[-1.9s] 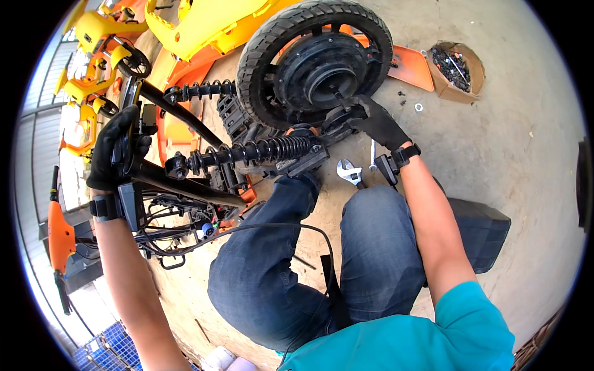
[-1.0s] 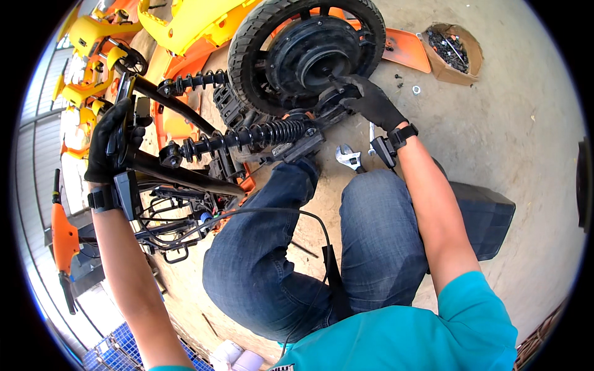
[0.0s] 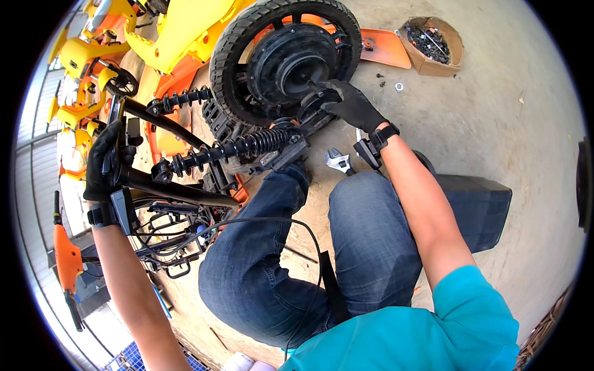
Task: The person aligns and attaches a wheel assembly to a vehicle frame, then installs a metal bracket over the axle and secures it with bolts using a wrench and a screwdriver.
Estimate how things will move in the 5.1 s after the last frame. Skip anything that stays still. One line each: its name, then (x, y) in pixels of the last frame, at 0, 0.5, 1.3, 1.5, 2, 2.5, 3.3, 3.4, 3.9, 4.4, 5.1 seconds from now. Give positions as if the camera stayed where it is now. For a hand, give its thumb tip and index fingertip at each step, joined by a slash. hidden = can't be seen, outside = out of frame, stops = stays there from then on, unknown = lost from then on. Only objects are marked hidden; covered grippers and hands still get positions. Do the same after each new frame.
black drum brake plate: (315, 107) (315, 105) (314, 106) (314, 106) (319, 109) (336, 133) (336, 135) (336, 134) (339, 134) (335, 141) (336, 140)
left hand: (110, 131)/(121, 119) (109, 129)/(118, 118) (110, 129)/(120, 118) (110, 128)/(120, 117) (111, 131)/(121, 119) (111, 143)/(118, 125) (107, 142)/(110, 126) (108, 143)/(111, 125) (107, 145)/(111, 126) (112, 148)/(115, 127) (110, 150)/(111, 128)
right hand: (325, 108)/(322, 83) (323, 107)/(324, 82) (324, 105)/(322, 84) (324, 106)/(322, 85) (328, 109)/(327, 90) (341, 122)/(344, 115) (356, 155)/(349, 165) (354, 158)/(351, 163) (356, 161)/(352, 166) (360, 154)/(355, 169) (364, 157)/(357, 164)

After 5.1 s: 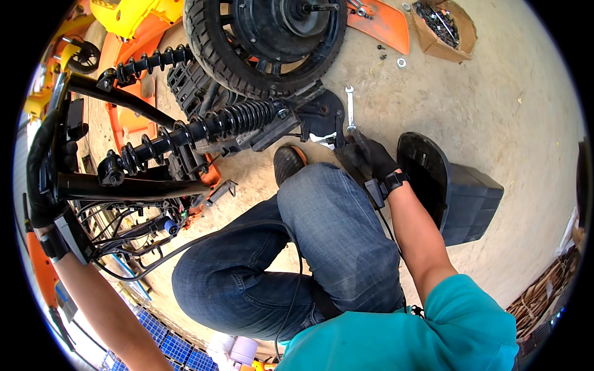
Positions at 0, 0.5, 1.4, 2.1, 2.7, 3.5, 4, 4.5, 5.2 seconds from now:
black drum brake plate: (322, 113) (323, 113) (324, 111) (322, 111) (321, 102) (325, 127) (324, 111) (321, 95) (325, 99)
black scooter frame with shock absorbers: (133, 188) (132, 188) (132, 188) (132, 184) (135, 181) (134, 179) (135, 177) (135, 170) (126, 172)
left hand: (58, 145)/(59, 116) (60, 147)/(56, 116) (56, 139)/(61, 108) (61, 138)/(61, 107) (62, 138)/(63, 106) (72, 134)/(64, 98) (74, 132)/(65, 95) (74, 130)/(70, 92) (65, 130)/(69, 99)
right hand: (354, 133)/(344, 140) (345, 134)/(338, 149) (353, 130)/(347, 134) (347, 129)/(341, 130) (342, 100)/(339, 105) (348, 132)/(352, 137) (344, 96)/(349, 109) (341, 86)/(344, 97) (339, 83)/(345, 94)

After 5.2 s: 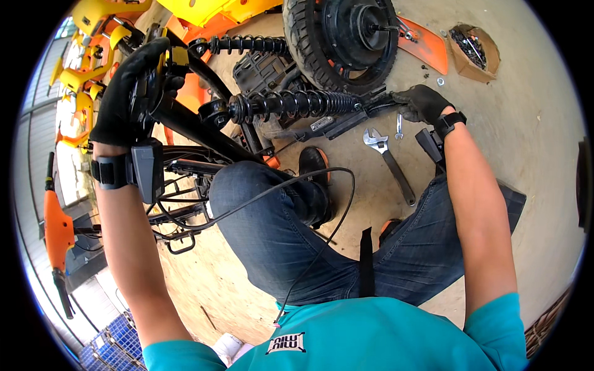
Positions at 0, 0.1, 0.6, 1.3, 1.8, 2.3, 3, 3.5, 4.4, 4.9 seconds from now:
black drum brake plate: (382, 105) (383, 105) (382, 106) (393, 109) (397, 118) (397, 119) (394, 134) (393, 132) (385, 128) (387, 128)
left hand: (155, 70)/(165, 44) (153, 67)/(164, 43) (129, 83)/(130, 53) (399, 133)/(393, 113) (402, 128)/(398, 107) (401, 129)/(400, 114) (401, 140)/(383, 126) (405, 138)/(381, 121) (395, 130)/(375, 120) (393, 129)/(374, 119)
right hand: (394, 93)/(398, 102) (395, 94)/(396, 103) (393, 95)/(396, 105) (401, 104)/(401, 108) (404, 109)/(404, 120) (405, 111)/(412, 125) (409, 132)/(412, 140) (406, 134)/(407, 138) (401, 124)/(403, 131) (396, 112)/(397, 117)

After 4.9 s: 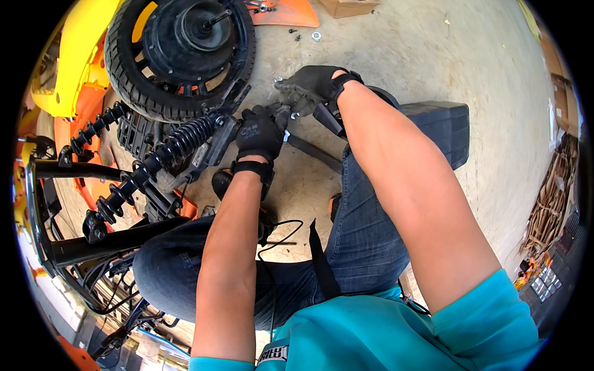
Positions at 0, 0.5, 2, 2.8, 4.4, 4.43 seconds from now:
right hand: (279, 94)/(285, 97) (274, 70)/(283, 87) (271, 75)/(286, 90) (275, 72)/(289, 91) (283, 92)/(293, 103) (283, 90)/(292, 103)

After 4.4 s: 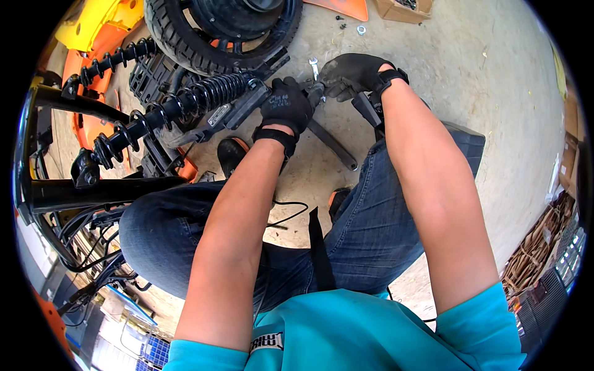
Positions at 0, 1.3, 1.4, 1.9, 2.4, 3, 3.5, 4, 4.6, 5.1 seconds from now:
right hand: (319, 72)/(323, 87) (331, 76)/(333, 88) (329, 80)/(331, 90) (325, 80)/(330, 92) (326, 80)/(327, 89) (326, 73)/(324, 83) (327, 70)/(326, 80) (321, 67)/(330, 84) (326, 71)/(327, 85) (327, 75)/(331, 87)

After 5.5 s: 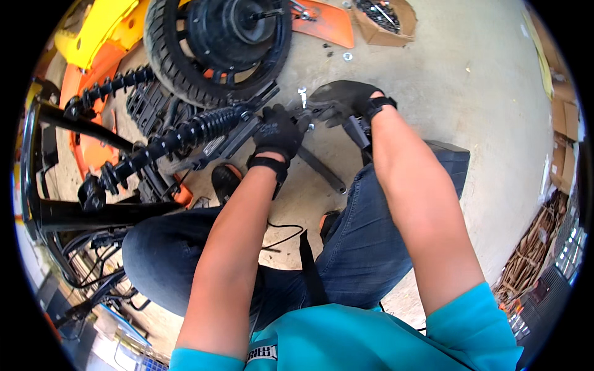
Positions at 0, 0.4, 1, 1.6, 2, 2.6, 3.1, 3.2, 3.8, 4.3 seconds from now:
left hand: (307, 119)/(280, 111) (306, 120)/(279, 113) (308, 122)/(281, 114) (306, 121)/(280, 112) (302, 119)/(282, 111) (293, 125)/(287, 112) (301, 125)/(296, 106) (300, 124)/(297, 107) (290, 124)/(289, 113) (289, 125)/(285, 110)
right hand: (314, 101)/(312, 107) (326, 102)/(324, 105) (331, 99)/(332, 101) (307, 128)/(287, 108) (306, 120)/(292, 113) (313, 122)/(300, 111) (315, 117)/(304, 107) (314, 119)/(304, 107) (314, 113)/(300, 104) (312, 110)/(300, 103)

